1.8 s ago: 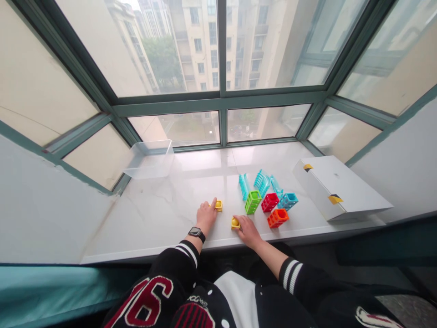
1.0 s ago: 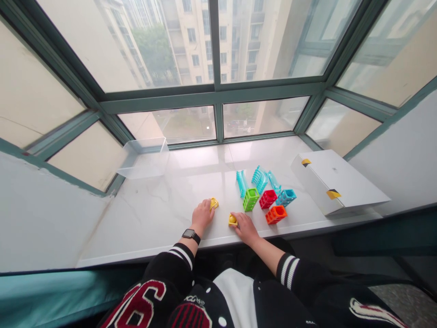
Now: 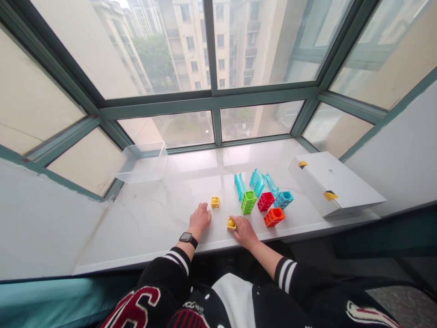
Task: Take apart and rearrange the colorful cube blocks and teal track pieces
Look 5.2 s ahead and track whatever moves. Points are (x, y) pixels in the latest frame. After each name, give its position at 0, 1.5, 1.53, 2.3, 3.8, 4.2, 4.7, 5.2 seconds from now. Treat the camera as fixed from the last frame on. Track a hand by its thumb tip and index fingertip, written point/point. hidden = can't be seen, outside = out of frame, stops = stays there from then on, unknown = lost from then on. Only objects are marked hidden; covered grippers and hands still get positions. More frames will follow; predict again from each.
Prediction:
orange cube block: (269, 220) (269, 220) (269, 220) hidden (219, 212) stops
orange cube block: (274, 217) (274, 217) (274, 217) (274, 217) (247, 229) (249, 230) hidden hidden
orange cube block: (279, 214) (279, 214) (279, 214) (279, 214) (255, 227) (256, 229) (219, 203) (227, 196)
left hand: (208, 211)/(208, 205) (195, 212)/(195, 200) (195, 213)/(194, 200) (209, 227)/(209, 216) (217, 214)/(217, 208) (211, 213)/(209, 204) (189, 220)/(188, 220) (185, 221)/(188, 217)
right hand: (233, 228)/(229, 218) (233, 228)/(229, 218) (233, 228)/(229, 218) (248, 225)/(243, 213) (252, 235)/(250, 222) (253, 237)/(251, 225) (220, 208)/(219, 201) (230, 204)/(229, 196)

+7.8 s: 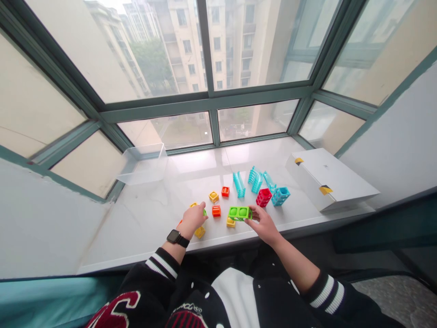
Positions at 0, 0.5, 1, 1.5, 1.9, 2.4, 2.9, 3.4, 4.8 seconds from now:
green cube block: (233, 213) (235, 213) (218, 204) (201, 195) stops
green cube block: (243, 213) (245, 213) (237, 215) (218, 214) (213, 228) stops
green cube block: (251, 213) (253, 214) (247, 215) (228, 213) (225, 198) (228, 200) stops
red cube block: (260, 202) (260, 202) (260, 202) (260, 202) (260, 202) (260, 202) (252, 201) (202, 210) (211, 218)
red cube block: (264, 198) (264, 198) (264, 198) (264, 198) (264, 198) (264, 198) (257, 196) (223, 197) (206, 205)
red cube block: (266, 194) (266, 194) (266, 194) (266, 194) (266, 194) (266, 194) (261, 193) (228, 197) (222, 200)
left hand: (206, 217)/(205, 210) (208, 219)/(206, 210) (208, 188)/(206, 191) (221, 220)/(221, 202) (211, 234)/(216, 224) (214, 235)/(218, 222) (222, 225)/(220, 212) (202, 214)/(200, 204) (190, 218)/(187, 211)
right hand: (245, 219)/(247, 209) (247, 219)/(248, 209) (248, 223)/(249, 212) (231, 221)/(231, 210) (227, 203)/(230, 196) (236, 199)/(233, 191) (259, 199)/(253, 193) (226, 202)/(224, 193) (279, 196)/(282, 187)

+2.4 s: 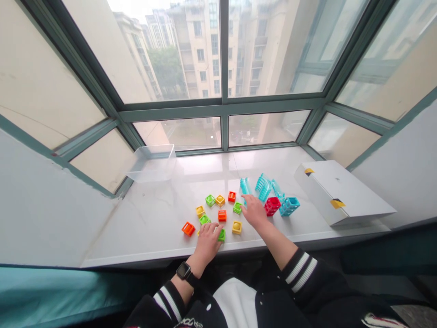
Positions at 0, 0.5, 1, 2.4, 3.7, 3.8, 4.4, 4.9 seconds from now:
yellow cube block: (220, 200) (220, 200) (220, 200) (220, 200) (220, 200) (220, 200) (220, 200) (204, 200)
orange cube block: (222, 216) (222, 216) (222, 216) (222, 216) (222, 216) (222, 216) (224, 213) (210, 211)
orange cube block: (232, 197) (232, 197) (232, 197) (232, 197) (232, 197) (232, 197) (232, 197) (212, 200)
green cube block: (210, 200) (210, 200) (210, 200) (210, 200) (210, 200) (210, 200) (210, 200) (194, 196)
green cube block: (221, 235) (219, 235) (219, 235) (219, 235) (219, 235) (219, 235) (219, 235) (201, 237)
green cube block: (238, 208) (238, 208) (238, 208) (238, 208) (238, 208) (238, 208) (235, 202) (217, 204)
red cube block: (268, 210) (260, 209) (209, 213) (217, 222) (217, 222) (217, 222) (217, 222) (205, 224)
red cube block: (272, 206) (266, 204) (231, 202) (213, 208) hidden hidden (209, 205) (196, 206)
red cube block: (274, 202) (270, 201) (236, 202) (228, 205) (228, 205) (228, 205) (228, 205) (212, 207)
blue cube block: (285, 210) (285, 210) (285, 210) (285, 210) (222, 207) (221, 209) (217, 209) (199, 214)
blue cube block: (293, 203) (293, 203) (293, 203) (292, 203) (244, 213) (242, 212) (232, 215) hidden
left hand: (219, 240)/(224, 226) (229, 230)/(228, 216) (208, 217)/(207, 207) (196, 220)/(193, 213) (220, 207)/(220, 204) (218, 209)/(217, 206) (209, 208)/(208, 199) (194, 210)/(197, 205)
right hand: (243, 205)/(241, 196) (268, 207)/(262, 200) (233, 207)/(232, 198) (288, 205)/(291, 196) (242, 217)/(247, 211) (240, 215)/(245, 210) (228, 215)/(231, 202) (213, 216)/(213, 207)

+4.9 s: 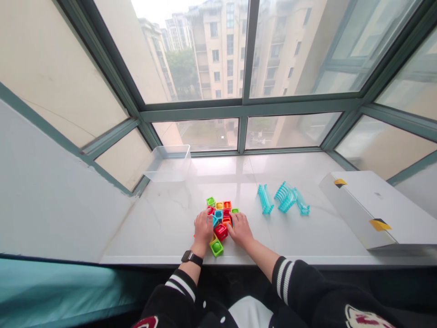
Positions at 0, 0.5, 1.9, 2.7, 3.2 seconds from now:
yellow cube block: (219, 206) (210, 207) (195, 206) stops
yellow cube block: (213, 238) (201, 236) (183, 233) stops
orange cube block: (227, 220) (216, 222) hidden hidden hidden
orange cube block: (227, 206) (218, 206) (203, 207) stops
green cube block: (211, 202) (202, 203) (190, 200) stops
green cube block: (216, 247) (199, 249) (182, 245) stops
green cube block: (235, 212) (225, 214) (208, 216) stops
red cube block: (221, 231) (211, 237) hidden (192, 233) (192, 233)
red cube block: (210, 211) (200, 212) (184, 208) stops
red cube block: (227, 213) (217, 214) (199, 214) stops
blue cube block: (214, 220) (204, 223) (184, 220) stops
straight teal track piece: (265, 200) (265, 200) (265, 200) (262, 196) (256, 205)
left hand: (209, 216)/(212, 210) (196, 223)/(197, 216) (210, 231)/(213, 222) (232, 239)/(234, 231) (232, 239)/(234, 232)
right hand: (228, 223)/(229, 213) (221, 225)/(220, 214) (295, 241)/(290, 233) (258, 201)/(266, 185) (259, 215)/(260, 196)

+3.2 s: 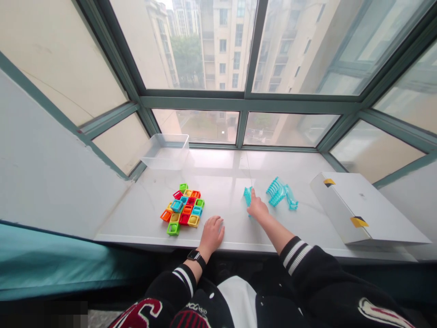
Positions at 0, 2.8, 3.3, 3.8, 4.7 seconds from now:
straight teal track piece: (249, 198) (234, 218) stops
curved ribbed teal track piece: (276, 191) (229, 208) (223, 213) (224, 211) (225, 208)
left hand: (222, 227)/(225, 220) (229, 197)/(231, 198) (223, 203)/(223, 208) unknown
right hand: (250, 207)/(253, 190) (232, 201)/(230, 200) (226, 207)/(227, 207) (234, 212)/(236, 210) (238, 207)/(242, 204)

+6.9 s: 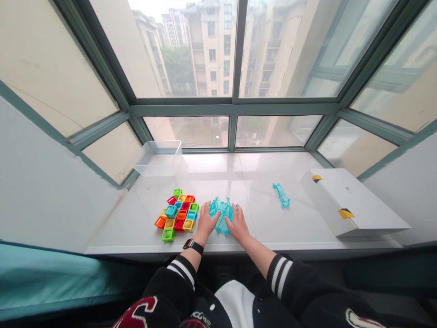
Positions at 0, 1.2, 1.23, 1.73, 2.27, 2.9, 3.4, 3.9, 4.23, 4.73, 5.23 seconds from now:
wavy teal track piece: (281, 195) (273, 192) (270, 193) (256, 197) (229, 200) (229, 201) (230, 198) (230, 198) (230, 198) (228, 197) (219, 203)
thin teal track piece: hidden hidden hidden hidden (213, 212) (217, 224) (209, 207) (213, 209) (209, 215) (212, 204) (214, 208)
left hand: (218, 211)/(211, 200) (207, 229)/(200, 219) (207, 229)/(201, 219) (214, 226)/(211, 219) (222, 214)/(223, 214) (225, 222)/(223, 224) (210, 213)/(207, 209) (210, 211)/(212, 216) (209, 209)/(212, 216) (213, 208)/(214, 203) (213, 213)/(215, 207)
right hand: (227, 217)/(232, 204) (276, 201)/(278, 197) (275, 202)/(276, 198) (257, 208)/(259, 203) (236, 212)/(237, 207) (237, 201)/(234, 197) (222, 214)/(224, 202) (221, 216)/(218, 209) (216, 214)/(216, 205) (230, 198)/(231, 193) (221, 202)/(221, 197)

